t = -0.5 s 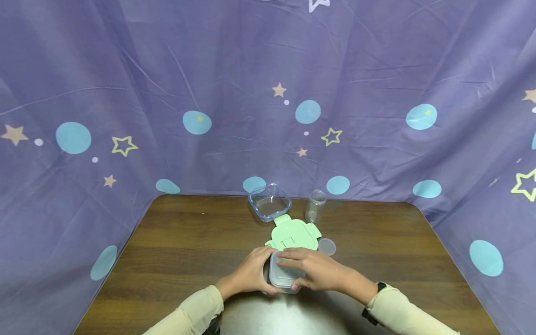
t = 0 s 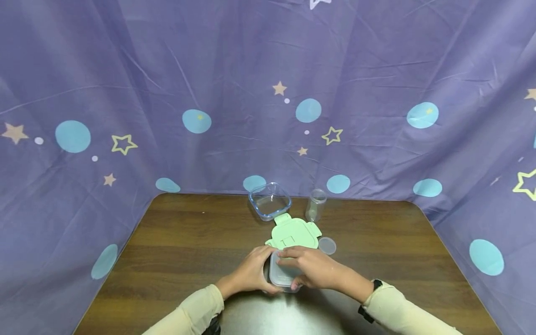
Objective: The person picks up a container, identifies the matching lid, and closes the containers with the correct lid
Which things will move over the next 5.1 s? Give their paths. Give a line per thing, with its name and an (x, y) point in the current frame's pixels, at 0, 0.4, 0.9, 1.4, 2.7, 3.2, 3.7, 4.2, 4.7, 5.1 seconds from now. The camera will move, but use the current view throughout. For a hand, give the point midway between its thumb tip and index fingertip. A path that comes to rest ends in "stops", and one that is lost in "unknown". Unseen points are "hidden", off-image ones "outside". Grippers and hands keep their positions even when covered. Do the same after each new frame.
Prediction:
square translucent plastic container with lid: (285, 273) (284, 273) (284, 274) (283, 274) (270, 244) (245, 222) (230, 209) (219, 202) (212, 199) (208, 199)
left hand: (276, 272) (276, 273) (276, 273) (278, 270) (261, 242) (236, 222) (220, 209) (210, 203) (202, 200) (198, 200)
right hand: (279, 275) (279, 275) (279, 276) (278, 276) (289, 233) (308, 228) (316, 233) (318, 239) unknown

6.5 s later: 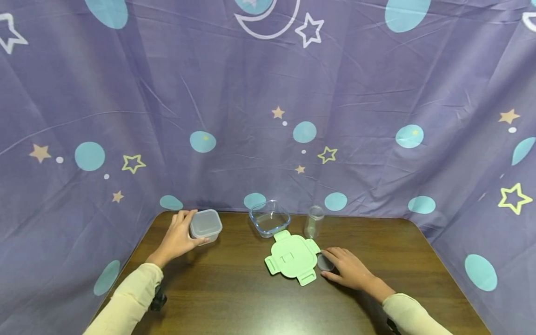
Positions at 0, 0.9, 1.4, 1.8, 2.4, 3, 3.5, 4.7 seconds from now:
left hand: (196, 225) (196, 226) (192, 228) (191, 227) (191, 228) (195, 223) (220, 213) (286, 208)

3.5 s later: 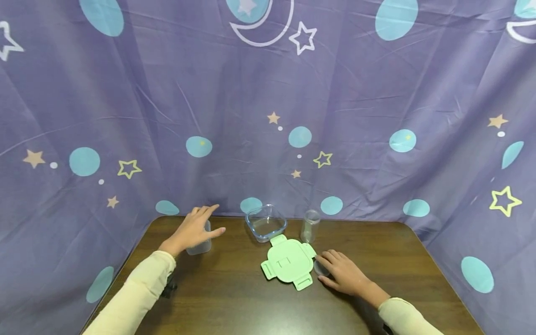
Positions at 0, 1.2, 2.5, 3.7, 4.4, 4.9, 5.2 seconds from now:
small clear cylindrical jar: (310, 226) (310, 226) (310, 226) (308, 224) (281, 223) (255, 239) (250, 246)
left hand: (216, 217) (282, 212) (306, 216) (304, 217) (277, 216) (250, 233) (245, 241)

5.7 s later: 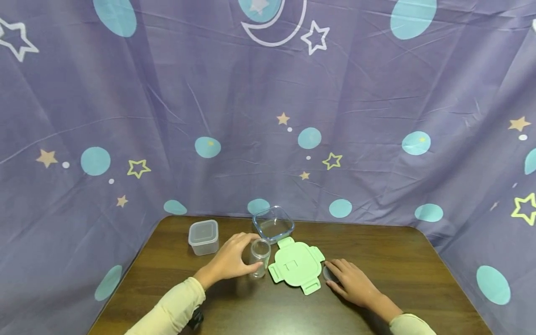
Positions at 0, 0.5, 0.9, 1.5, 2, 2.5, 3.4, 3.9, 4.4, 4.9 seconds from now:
small round translucent lid: (330, 273) (330, 273) (330, 273) (330, 273) (330, 273) (329, 273) (319, 263) (309, 258) (300, 254) (291, 249)
right hand: (320, 272) (320, 272) (320, 272) (320, 272) (320, 272) (320, 272) (309, 260) (298, 256) (289, 251) (280, 247)

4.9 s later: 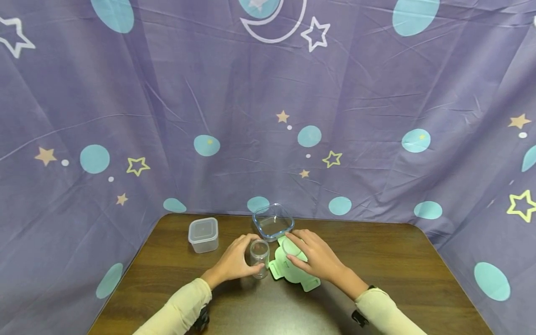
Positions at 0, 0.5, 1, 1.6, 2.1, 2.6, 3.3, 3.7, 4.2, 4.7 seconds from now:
small round translucent lid: (291, 247) (282, 243) (272, 245) (265, 246) (261, 248) (260, 248) stops
right hand: (280, 245) (269, 242) (260, 244) (253, 245) (249, 246) (248, 248) stops

